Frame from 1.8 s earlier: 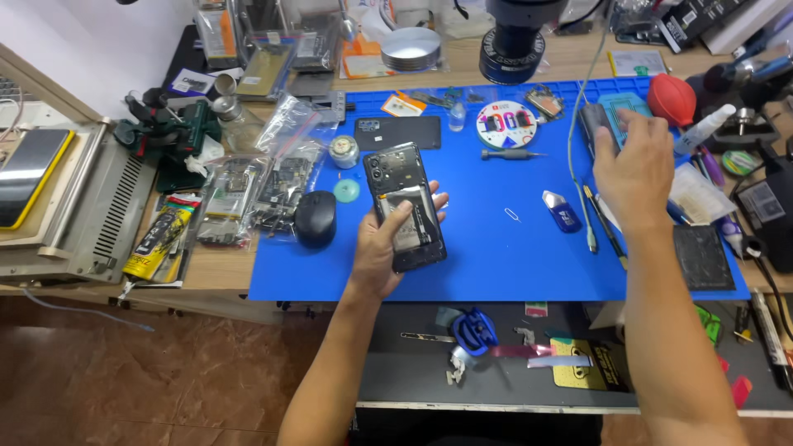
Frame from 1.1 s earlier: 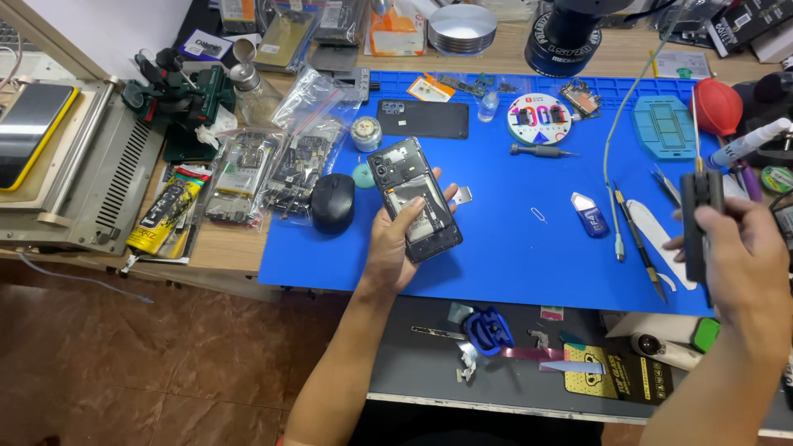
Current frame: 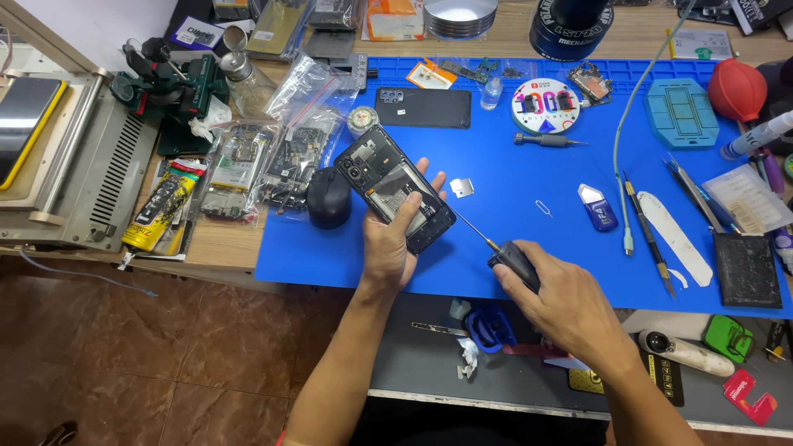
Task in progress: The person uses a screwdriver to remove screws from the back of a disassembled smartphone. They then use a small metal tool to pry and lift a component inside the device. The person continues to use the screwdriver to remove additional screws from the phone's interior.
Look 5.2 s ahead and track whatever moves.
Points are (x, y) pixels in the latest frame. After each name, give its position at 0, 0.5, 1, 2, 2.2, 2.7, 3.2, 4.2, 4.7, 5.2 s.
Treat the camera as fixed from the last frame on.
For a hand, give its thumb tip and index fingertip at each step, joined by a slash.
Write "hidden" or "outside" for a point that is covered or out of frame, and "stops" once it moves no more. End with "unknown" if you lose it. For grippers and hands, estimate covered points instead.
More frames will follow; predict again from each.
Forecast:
opened black smartphone: (395, 188) (398, 192) (395, 191) (400, 192) (399, 192) (402, 192) (404, 194) stops
black electric screwdriver with long shaft: (514, 264) (490, 247) (484, 247) (481, 243) (486, 249) (484, 244) (482, 238) (481, 231) stops
left hand: (423, 196)/(404, 161) (427, 197)/(411, 164) (420, 196)/(405, 162) (428, 199)/(412, 164) (426, 198)/(411, 162) (431, 200)/(417, 166) (436, 202)/(423, 169) stops
right hand: (499, 269)/(510, 255) (476, 251)/(486, 241) (469, 248)/(480, 238) (465, 244)/(477, 235) (470, 252)/(483, 242) (468, 247)/(482, 236) (465, 240)/(480, 230) (462, 234)/(478, 222) stops

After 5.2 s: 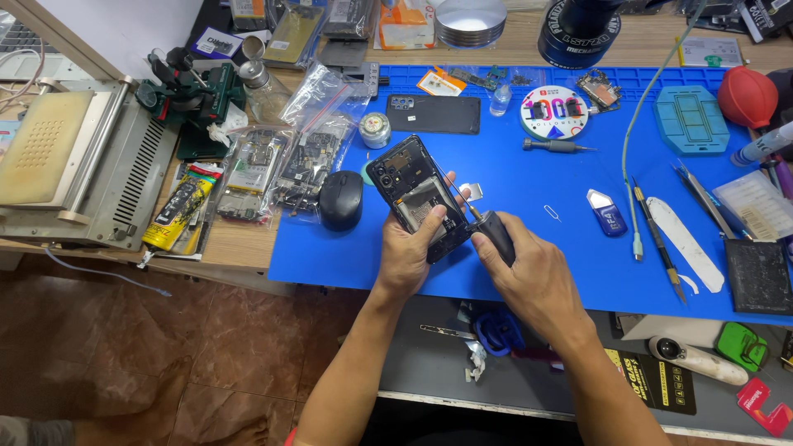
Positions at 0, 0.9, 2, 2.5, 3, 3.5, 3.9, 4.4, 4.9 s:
left hand: (448, 208)/(435, 176) (450, 209)/(439, 176) (449, 208)/(436, 178) (449, 210)/(438, 181) (453, 210)/(444, 183) (454, 210)/(447, 185) (455, 211)/(448, 185) (458, 212)/(453, 187) (459, 212)/(454, 187)
right hand: (477, 236)/(487, 226) (472, 235)/(483, 223) (471, 235)/(483, 219) (470, 230)/(482, 217) (473, 225)/(483, 212) stops

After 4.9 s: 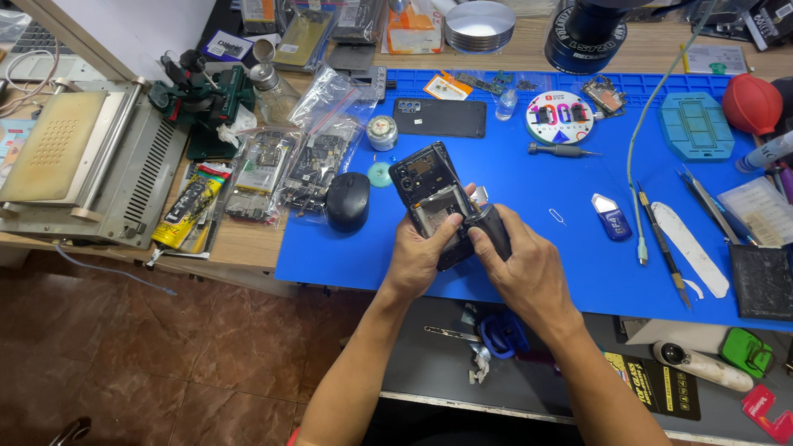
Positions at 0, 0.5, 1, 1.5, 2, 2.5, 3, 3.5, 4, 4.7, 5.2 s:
opened black smartphone: (434, 204) (437, 204) (436, 205) (436, 204) (437, 205) (435, 204) (434, 205) (438, 206) (440, 206) (419, 192) (424, 196)
black electric screwdriver with long shaft: (489, 230) (493, 230) (488, 230) (491, 230) (493, 230) (490, 231) (483, 234) (479, 235) (476, 237) (527, 268) (516, 270)
left hand: (465, 213)/(461, 189) (464, 209)/(454, 188) (465, 211)/(458, 190) (465, 213)/(458, 192) (463, 213)/(457, 192) (465, 213)/(460, 191) (466, 214)/(463, 191) (464, 214)/(461, 191) (469, 216)/(466, 192) (444, 195)/(437, 170) (447, 197)/(438, 174)
right hand: (474, 230)/(486, 211) (478, 228)/(491, 208) (474, 232)/(488, 209) (475, 232)/(489, 208) (477, 231)/(490, 210) (472, 234)/(486, 209) (463, 236)/(478, 209) (460, 239)/(478, 211) (457, 243)/(475, 214) (509, 274)/(522, 253) (499, 272)/(512, 256)

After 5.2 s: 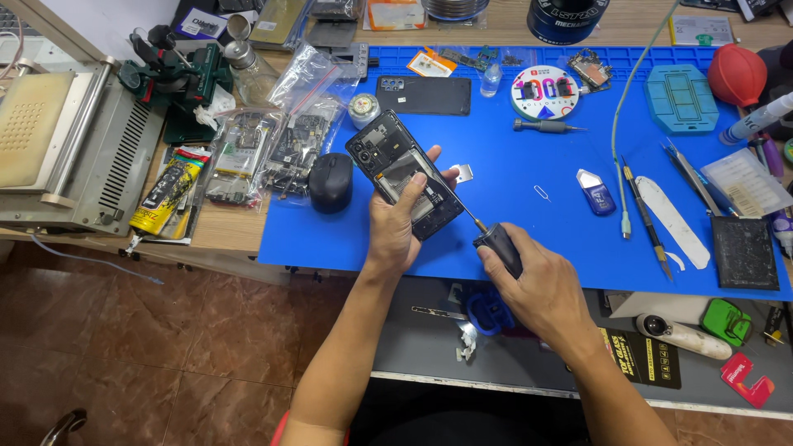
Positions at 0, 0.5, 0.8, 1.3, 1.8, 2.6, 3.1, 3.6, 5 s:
black electric screwdriver with long shaft: (499, 248) (499, 246) (498, 242) (524, 216) (530, 221) (530, 220) (539, 207) (536, 214) (519, 247)
left hand: (428, 175)/(419, 152) (429, 178)/(420, 155) (429, 180)/(420, 155) (420, 187)/(434, 170) (425, 188)/(438, 174) (423, 188)/(437, 175) (422, 191)/(441, 178) (422, 192)/(438, 176) (419, 185)/(431, 174)
right hand: (482, 250)/(496, 234) (481, 247)/(495, 232) (481, 243)/(496, 228) (508, 224)/(519, 193) (514, 232)/(522, 197) (517, 229)/(525, 198) (525, 220)/(536, 187) (522, 228)/(533, 192) (508, 263)/(508, 227)

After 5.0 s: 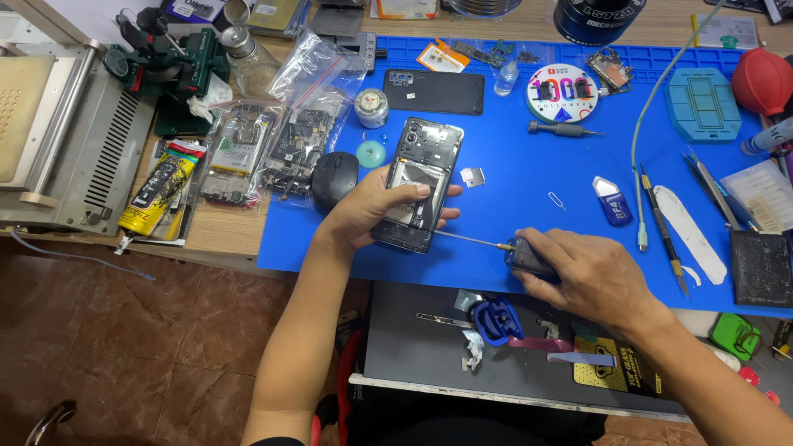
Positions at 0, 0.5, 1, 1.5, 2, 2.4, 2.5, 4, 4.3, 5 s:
opened black smartphone: (418, 185) (418, 183) (417, 183) (417, 181) (413, 175) (406, 163) (404, 154) (387, 135) stops
black electric screwdriver with long shaft: (532, 256) (533, 252) (531, 256) (526, 254) (525, 257) (525, 253) (528, 244) (538, 218) (529, 218) (530, 218)
left hand: (432, 192)/(444, 178) (434, 193)/(444, 176) (432, 192)/(447, 170) (432, 189)/(446, 168) (425, 181)/(440, 165) (425, 166)/(434, 149) (427, 156)/(432, 135) (406, 120)/(386, 91) stops
right hand: (519, 273)/(521, 234) (522, 266)/(524, 227) (517, 274)/(523, 235) (511, 273)/(517, 233) (511, 276)/(515, 236) (513, 268)/(520, 231) (512, 258)/(522, 220) (518, 227)/(540, 196) (510, 226)/(530, 197) (510, 227)/(530, 197)

